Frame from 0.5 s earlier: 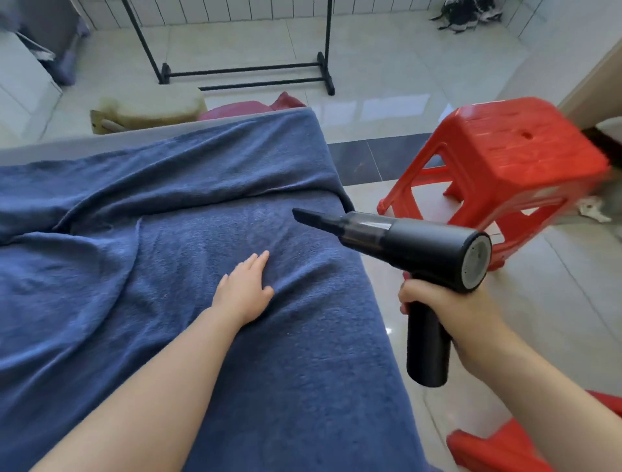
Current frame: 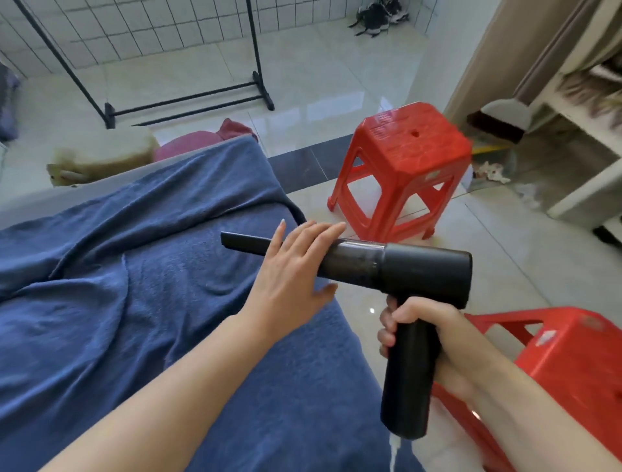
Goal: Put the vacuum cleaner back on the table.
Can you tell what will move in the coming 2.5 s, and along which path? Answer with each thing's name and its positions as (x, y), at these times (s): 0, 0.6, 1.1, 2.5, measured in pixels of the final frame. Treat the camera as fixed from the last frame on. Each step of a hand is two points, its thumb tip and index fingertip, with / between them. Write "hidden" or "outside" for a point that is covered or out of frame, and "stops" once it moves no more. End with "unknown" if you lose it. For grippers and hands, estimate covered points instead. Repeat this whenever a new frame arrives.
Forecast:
black handheld vacuum cleaner: (400, 272) outside hidden hidden
left hand: (333, 284)/(340, 226) outside unknown

